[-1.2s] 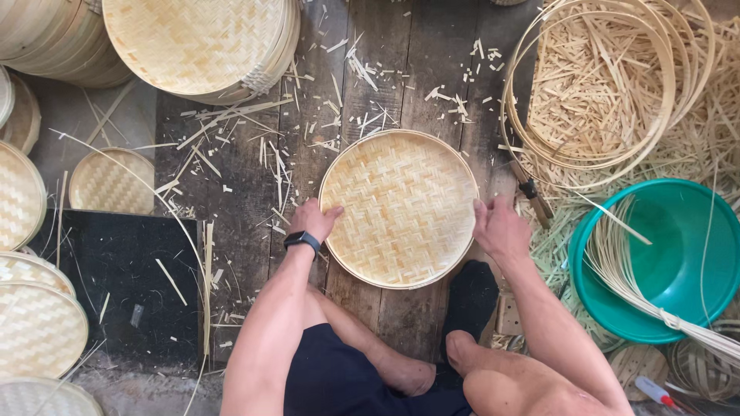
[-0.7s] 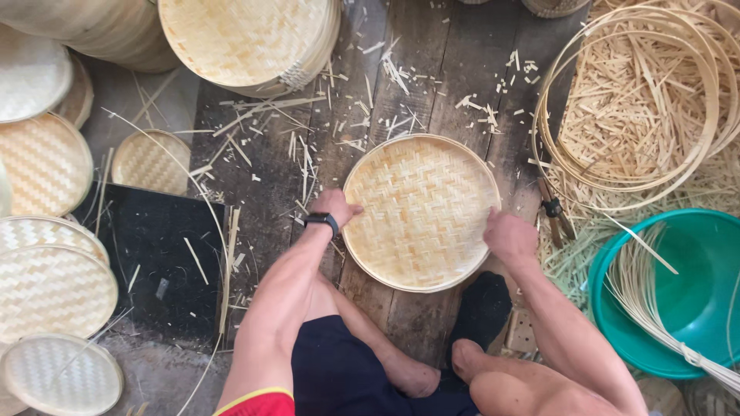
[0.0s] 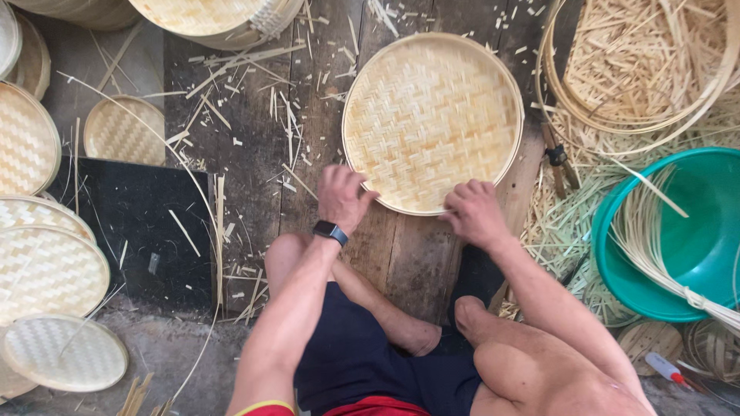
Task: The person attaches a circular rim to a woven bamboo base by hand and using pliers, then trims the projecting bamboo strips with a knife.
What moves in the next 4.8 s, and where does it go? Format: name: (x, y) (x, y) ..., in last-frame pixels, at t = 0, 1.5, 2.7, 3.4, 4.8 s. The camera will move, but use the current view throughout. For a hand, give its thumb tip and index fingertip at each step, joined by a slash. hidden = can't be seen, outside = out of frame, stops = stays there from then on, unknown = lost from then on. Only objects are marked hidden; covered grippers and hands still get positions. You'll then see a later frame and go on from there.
round woven bamboo tray with rim: (432, 124) (429, 130) (406, 120) (420, 126) (421, 165)
left hand: (376, 195)/(363, 180) (410, 217)/(402, 211) (418, 211)/(406, 211) (426, 212)/(418, 211) (349, 170)/(327, 176)
right hand: (440, 217)/(449, 207) (432, 220)/(446, 209) (446, 210)/(453, 194) (445, 211)/(454, 197) (492, 153)/(508, 159)

